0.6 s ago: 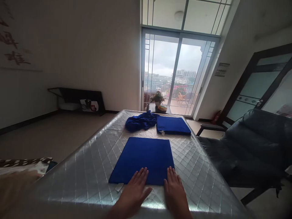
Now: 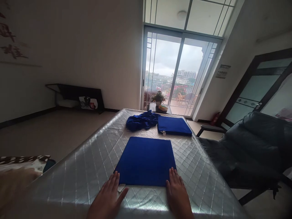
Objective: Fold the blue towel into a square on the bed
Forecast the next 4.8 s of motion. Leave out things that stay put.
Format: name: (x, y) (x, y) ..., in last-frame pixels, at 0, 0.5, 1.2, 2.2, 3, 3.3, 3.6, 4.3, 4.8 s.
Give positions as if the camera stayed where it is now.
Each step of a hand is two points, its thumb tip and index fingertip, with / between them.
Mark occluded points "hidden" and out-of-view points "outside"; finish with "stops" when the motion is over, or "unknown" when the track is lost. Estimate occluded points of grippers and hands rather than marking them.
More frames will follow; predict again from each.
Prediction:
left hand: (124, 188)/(120, 174) (125, 190)/(120, 172) (169, 182)/(169, 163) (135, 163)/(131, 152) (130, 158)/(128, 151) (152, 158)/(149, 149) (167, 156)/(165, 148) (137, 146)/(131, 140) (137, 146)/(132, 140)
right hand: (168, 182)/(169, 170) (166, 171)/(168, 162) (167, 164)/(168, 155) (166, 163)/(168, 155) (164, 151)/(167, 145) (164, 151)/(166, 145) (165, 153)/(164, 147) (165, 151)/(167, 146) unknown

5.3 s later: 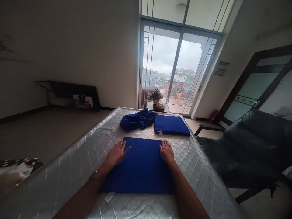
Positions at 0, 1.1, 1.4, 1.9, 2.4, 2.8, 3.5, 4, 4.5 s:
left hand: (130, 148)/(124, 141) (138, 144)/(135, 138) (132, 142)/(128, 137) (133, 142)/(128, 137) (133, 141)/(128, 136) (167, 153)/(165, 146) (135, 149)/(131, 142) (133, 148)/(128, 141) (132, 147)/(127, 141)
right hand: (161, 146)/(163, 141) (161, 146)/(163, 141) (161, 146)/(163, 141) (160, 147)/(163, 141) (160, 150)/(164, 144) (161, 153)/(162, 145) unknown

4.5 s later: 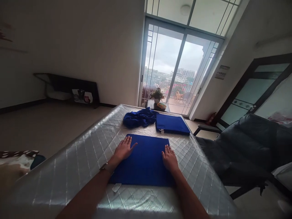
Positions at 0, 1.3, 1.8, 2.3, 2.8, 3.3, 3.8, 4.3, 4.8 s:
left hand: (135, 143)/(130, 137) (133, 151)/(128, 143) (133, 151)/(128, 142) (167, 163)/(167, 152) (146, 159)/(144, 149) (133, 158)/(131, 148) (136, 158)/(132, 148) (167, 173)/(166, 159) (128, 168)/(127, 155)

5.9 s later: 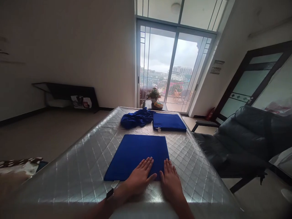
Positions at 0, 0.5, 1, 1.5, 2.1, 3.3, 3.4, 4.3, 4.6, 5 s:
left hand: (155, 175)/(155, 160) (124, 171)/(120, 158) unknown
right hand: (161, 171)/(164, 161) (161, 172)/(164, 161) (159, 156)/(162, 148) (159, 156)/(163, 149) unknown

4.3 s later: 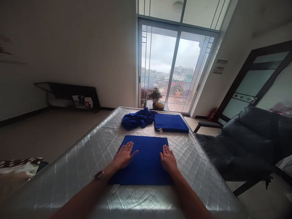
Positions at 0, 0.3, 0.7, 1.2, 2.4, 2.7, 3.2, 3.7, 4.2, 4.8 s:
left hand: (138, 152)/(133, 143) (133, 151)/(128, 143) (133, 151)/(128, 143) (132, 149)/(127, 142) (133, 140)/(128, 136) (133, 140)/(129, 135) (133, 140)/(128, 136) (160, 149)/(158, 141) (148, 146)/(145, 140) (134, 145)/(129, 139)
right hand: (161, 153)/(163, 146) (161, 153)/(164, 146) (159, 142)/(163, 137) (160, 142)/(163, 137) (160, 143)/(163, 138) (160, 142)/(163, 137) (160, 147)/(164, 141) stops

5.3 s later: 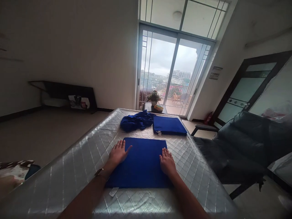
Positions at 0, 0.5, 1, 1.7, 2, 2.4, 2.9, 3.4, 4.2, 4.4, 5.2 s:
left hand: (131, 146)/(123, 140) (163, 160)/(163, 150) (135, 158)/(132, 149) (131, 157)/(127, 148) (132, 158)/(127, 149) (150, 170)/(150, 157) (151, 173)/(153, 159) (127, 170)/(126, 158) (162, 185)/(165, 167) (161, 182)/(163, 166) (127, 180)/(123, 165)
right hand: (160, 156)/(163, 149) (161, 157)/(161, 150) (161, 156)/(163, 149) (161, 156)/(162, 149) (161, 165)/(164, 156) (161, 166)/(163, 157) (161, 166)/(163, 157) (162, 165)/(164, 157) (161, 178)/(163, 167) stops

